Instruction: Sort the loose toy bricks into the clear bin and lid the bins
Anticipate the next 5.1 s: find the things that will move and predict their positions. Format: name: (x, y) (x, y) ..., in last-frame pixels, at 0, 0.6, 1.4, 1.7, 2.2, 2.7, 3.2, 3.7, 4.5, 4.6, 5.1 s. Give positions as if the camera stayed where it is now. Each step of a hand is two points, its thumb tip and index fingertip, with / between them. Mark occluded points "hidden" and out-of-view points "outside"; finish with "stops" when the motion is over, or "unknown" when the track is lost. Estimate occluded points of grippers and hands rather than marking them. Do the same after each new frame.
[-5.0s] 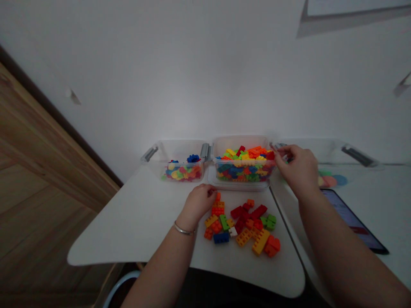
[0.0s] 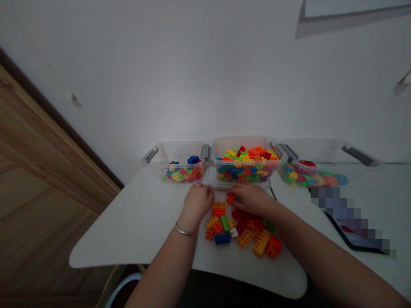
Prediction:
small red brick: (266, 156) (266, 156) (266, 156) (266, 156) (266, 156) (228, 200) (231, 206) (235, 198) (233, 194) (234, 194) (256, 159)
small orange square brick: (231, 198) (266, 157) hidden hidden hidden hidden hidden hidden hidden hidden hidden
small yellow brick: hidden hidden hidden hidden hidden hidden hidden (209, 209) (220, 200) stops
left hand: (210, 192)/(210, 195) (211, 192)/(211, 195) (211, 193)/(212, 196) (210, 194)/(216, 194) (217, 189)/(219, 182) (212, 192)/(218, 192) (213, 192)/(214, 197) (208, 193)/(208, 197) (214, 193)/(216, 197) stops
right hand: (231, 200)/(227, 197) (265, 164)/(266, 157) (254, 168)/(252, 158) (257, 166)/(253, 157) (237, 196)/(230, 194) (234, 200)/(227, 201) (234, 201)/(227, 197) (235, 196)/(233, 194) (237, 197)/(233, 197) (238, 196)/(235, 197) (259, 165)/(255, 166)

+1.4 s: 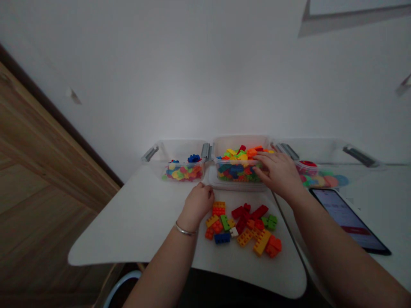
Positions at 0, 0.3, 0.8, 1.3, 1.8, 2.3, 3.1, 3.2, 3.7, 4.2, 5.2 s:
small red brick: (268, 155) (268, 155) (268, 155) (228, 200) (231, 205) (235, 198) (234, 194) (234, 194) (258, 158) (268, 154) (266, 154)
small yellow brick: hidden hidden hidden hidden hidden (209, 208) (220, 199) (220, 199) (220, 199) (220, 199) (219, 194)
left hand: (211, 192)/(212, 195) (211, 193)/(216, 193) (217, 188)/(220, 181) (212, 191)/(218, 191) (213, 191)/(214, 196) (208, 192)/(208, 196) (214, 192)/(216, 196) (215, 191)/(216, 195) (215, 191)/(217, 194) (215, 192)/(217, 195) (218, 197)/(221, 193)
right hand: (255, 168)/(253, 158) (259, 165)/(254, 157) (238, 195)/(231, 193) (234, 200)/(227, 201) (234, 200)/(228, 196) (235, 195)/(233, 194) (237, 196)/(233, 196) (238, 196)/(235, 197) (260, 165)/(256, 165) (273, 158)/(270, 156) (238, 187)/(232, 185)

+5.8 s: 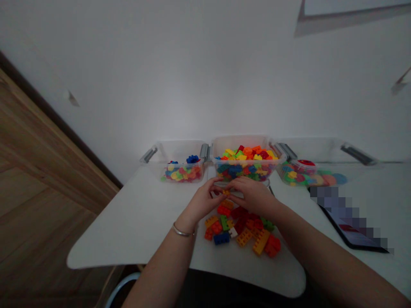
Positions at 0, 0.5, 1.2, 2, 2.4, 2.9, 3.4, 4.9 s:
small yellow brick: (225, 192) (251, 164) (255, 161) hidden hidden hidden hidden hidden
yellow rectangular brick: (227, 204) (227, 204) (227, 204) (226, 203) (226, 201) (228, 199) (266, 152) (271, 154)
left hand: (227, 196)/(224, 180) (220, 191)/(222, 186) (216, 190)/(220, 188) (213, 189)/(217, 187) (213, 189)/(216, 188) stops
right hand: (228, 196)/(223, 191) (251, 169)/(253, 168) (255, 164)/(254, 157) (232, 205)/(229, 205) (230, 203)/(229, 201) (230, 201)/(230, 197) (265, 159)/(266, 151) (252, 206)/(244, 207)

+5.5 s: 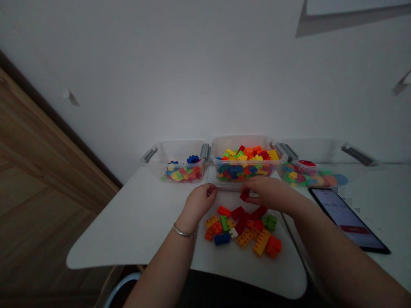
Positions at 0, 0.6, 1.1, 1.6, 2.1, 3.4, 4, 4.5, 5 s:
small red square brick: (245, 194) (262, 156) hidden hidden hidden hidden hidden hidden hidden
red rectangular brick: (238, 213) (238, 213) (238, 213) (238, 213) (238, 213) (256, 152) stops
long red brick: (259, 213) (259, 213) (259, 213) (259, 213) (259, 213) (259, 213) (259, 213) (259, 213) (252, 199)
right hand: (249, 197)/(244, 196) (263, 160)/(267, 153) (258, 165)/(258, 161) (256, 168)/(254, 153) (243, 206)/(236, 205) (273, 156)/(275, 146) (269, 159)/(268, 147) (258, 210)/(250, 207) (256, 198)/(255, 197)

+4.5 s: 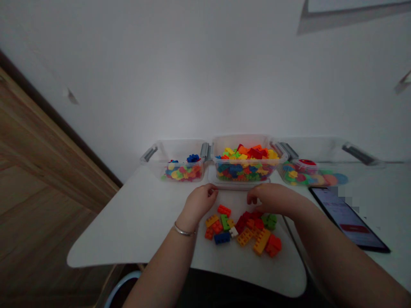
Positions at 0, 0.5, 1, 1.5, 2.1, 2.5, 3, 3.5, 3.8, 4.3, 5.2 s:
narrow orange brick: (224, 210) (224, 210) (224, 210) (224, 210) (224, 210) (224, 210) (224, 210) (224, 210) (233, 204) (232, 193) (263, 156)
long red brick: (257, 214) (252, 198) (251, 197) (257, 156) (256, 152) (241, 152) (237, 153) stops
right hand: (258, 209)/(250, 207) (256, 197)/(255, 196) (257, 197)/(258, 196) (258, 165)/(261, 161) (257, 159)/(263, 156) (249, 168)/(247, 157) (246, 174)/(240, 164) (231, 212)/(221, 212) (234, 203)/(233, 203) (238, 192)/(236, 190) (262, 168)/(258, 166)

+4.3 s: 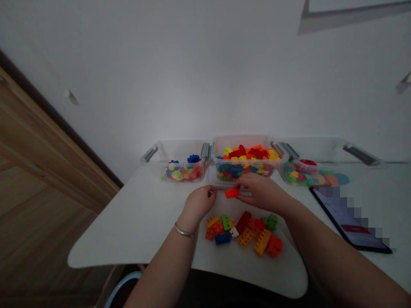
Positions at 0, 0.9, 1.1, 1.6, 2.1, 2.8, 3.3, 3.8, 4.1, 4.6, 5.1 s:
narrow orange brick: (232, 193) (263, 157) (263, 157) hidden hidden hidden hidden hidden hidden hidden hidden
small green brick: (272, 222) (272, 222) (272, 222) (272, 222) (272, 222) (268, 206) (266, 200) (269, 196) (282, 162) (248, 156) (244, 159)
bunch of mixed toy bricks: (243, 232) (243, 232) (242, 233) (234, 225) (240, 218) (239, 209) (242, 208) stops
left hand: (214, 193)/(216, 193) (218, 193)/(221, 193) (218, 192)/(221, 192) (215, 189)/(219, 190) (208, 180)/(214, 184) (217, 189)/(222, 190) (225, 196)/(228, 196) stops
right hand: (238, 193)/(237, 190) (263, 168)/(259, 166) (249, 214)/(243, 202) (244, 227)/(237, 208) (218, 251)/(208, 236) (251, 206)/(240, 200) (266, 206)/(255, 195) (268, 199)/(268, 193) (277, 168)/(280, 161) (253, 155)/(254, 153) (260, 168)/(257, 168)

